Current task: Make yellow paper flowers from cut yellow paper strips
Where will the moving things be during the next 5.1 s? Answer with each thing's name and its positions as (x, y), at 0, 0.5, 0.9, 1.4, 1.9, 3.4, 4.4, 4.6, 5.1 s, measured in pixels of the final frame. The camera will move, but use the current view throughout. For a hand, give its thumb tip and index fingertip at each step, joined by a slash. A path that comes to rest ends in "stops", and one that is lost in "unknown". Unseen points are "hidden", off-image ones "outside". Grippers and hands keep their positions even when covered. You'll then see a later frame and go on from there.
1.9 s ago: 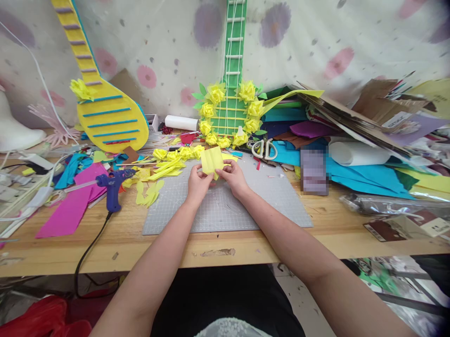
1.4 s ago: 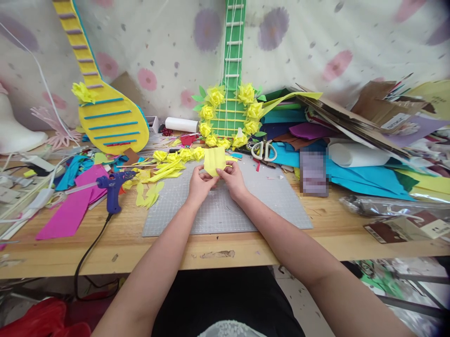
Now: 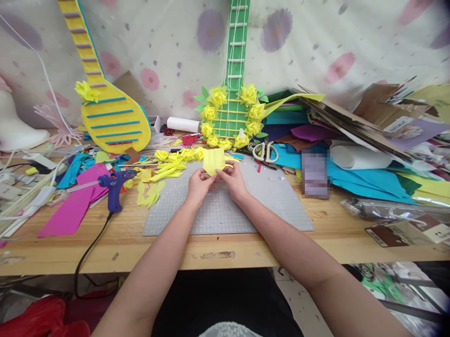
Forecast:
yellow paper piece: (214, 161) (215, 164) (212, 164) (219, 165) (221, 167) (209, 174) stops
left hand: (222, 173)/(213, 171) (222, 177)/(214, 173) (221, 178)/(213, 173) (218, 175)/(211, 173) (219, 180)/(212, 173) (199, 177)/(201, 169) (208, 180)/(207, 172) (209, 181)/(208, 174) (212, 179)/(211, 180)
right hand: (217, 170)/(225, 163) (222, 169)/(231, 160) (217, 172)/(225, 162) (215, 173)/(222, 164) (216, 172)/(226, 162) (218, 181)/(215, 183) (218, 177)/(215, 175) stops

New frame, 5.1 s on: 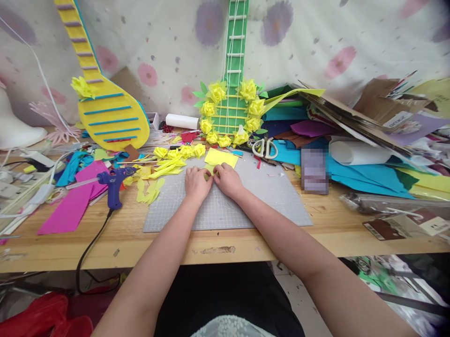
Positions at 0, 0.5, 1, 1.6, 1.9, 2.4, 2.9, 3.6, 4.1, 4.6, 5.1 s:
left hand: (212, 176)/(210, 176) (214, 176)/(210, 176) (200, 175)/(205, 172) (210, 180)/(212, 180) (209, 179)/(212, 179) (210, 176)/(211, 167) (211, 175)/(210, 168) (211, 175)/(209, 176) (203, 176)/(209, 176) (195, 177)/(205, 169) (199, 174)/(206, 165)

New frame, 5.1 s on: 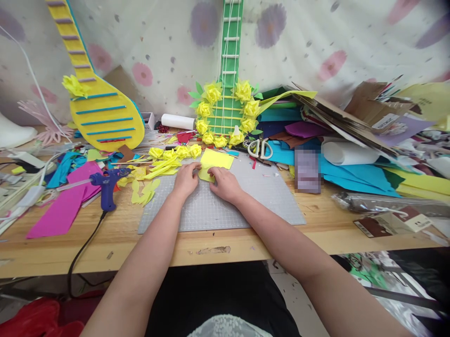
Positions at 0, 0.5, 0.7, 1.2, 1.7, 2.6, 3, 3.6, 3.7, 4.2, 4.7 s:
left hand: (195, 174)/(202, 165) (200, 176)/(206, 169) (201, 173)/(206, 169) (199, 171)/(205, 167) (202, 182)/(206, 173) (204, 179)/(202, 172) (204, 179)/(203, 173) (204, 179)/(203, 174) (204, 179)/(204, 177) (208, 180)/(205, 178) (196, 181)/(201, 176)
right hand: (213, 183)/(208, 175) (223, 174)/(214, 170) (223, 172)/(216, 169) (219, 172)/(215, 163) (218, 177)/(214, 177) (217, 178)/(214, 173) (217, 179)/(214, 177) (216, 179)/(213, 178) (216, 179)/(213, 179) (214, 180)/(213, 178) (219, 181)/(213, 179)

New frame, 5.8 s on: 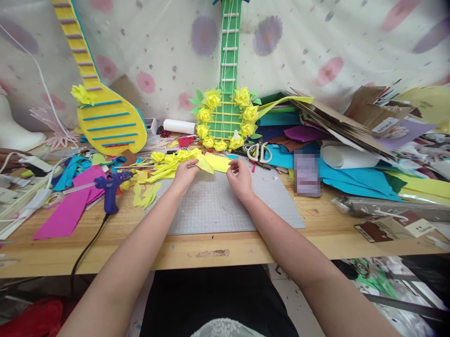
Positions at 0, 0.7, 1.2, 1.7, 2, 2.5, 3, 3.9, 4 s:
yellow paper piece: (205, 165) (205, 176) stops
left hand: (201, 169)/(202, 160) (197, 182)/(199, 172) (197, 185)/(204, 178) (203, 177)/(202, 173) (202, 178)/(200, 170) (201, 178)/(198, 170) (203, 178)/(206, 178) (196, 176)/(200, 171) (200, 173)/(200, 170)
right hand: (231, 170)/(229, 165) (218, 178)/(211, 175) stops

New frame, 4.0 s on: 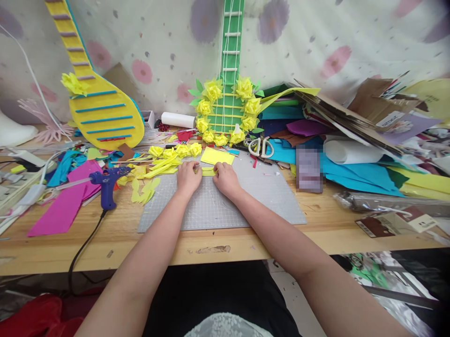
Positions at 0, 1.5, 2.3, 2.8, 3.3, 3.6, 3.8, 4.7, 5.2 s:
left hand: (199, 168)/(200, 165) (207, 176)/(206, 176) (209, 175)/(208, 177) (211, 174)/(209, 176) (214, 173)/(213, 176) (212, 174)/(211, 177) (214, 173)/(212, 176) (211, 169)/(206, 176) (201, 165)/(197, 171)
right hand: (218, 174)/(213, 171) (213, 176)/(210, 170) (214, 172)/(216, 164) (215, 170)/(217, 163) (212, 168)/(218, 161) (226, 157)/(231, 153) (212, 167)/(217, 160) (217, 162)/(226, 157) (216, 165)/(225, 161)

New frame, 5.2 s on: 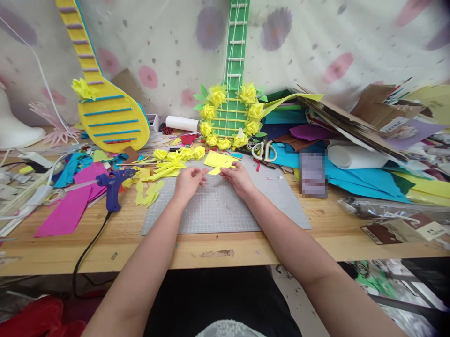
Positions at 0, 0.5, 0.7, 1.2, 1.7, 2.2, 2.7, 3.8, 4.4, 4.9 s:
yellow paper piece: (215, 171) (221, 173) (221, 173) (220, 175) (213, 181) (212, 181) (211, 181) (215, 174) stops
narrow folded yellow paper strip: (167, 172) (167, 172) (169, 171) (201, 169) (211, 175) (210, 176) (211, 177) (214, 174) stops
left hand: (205, 168)/(201, 174) (164, 171)/(164, 172) (163, 166)/(161, 167) (203, 171)/(195, 165) (211, 169)/(208, 171) (212, 172)/(205, 172) (213, 172)/(209, 171) (222, 177)/(220, 178) (216, 175)/(213, 182) (218, 178)/(216, 181)
right hand: (220, 168)/(228, 164) (226, 167)/(230, 165) (225, 168)/(228, 166) (221, 169)/(226, 168) (215, 177)/(219, 168) (214, 175)/(217, 169) (213, 175)/(218, 167) (216, 171)/(220, 169) stops

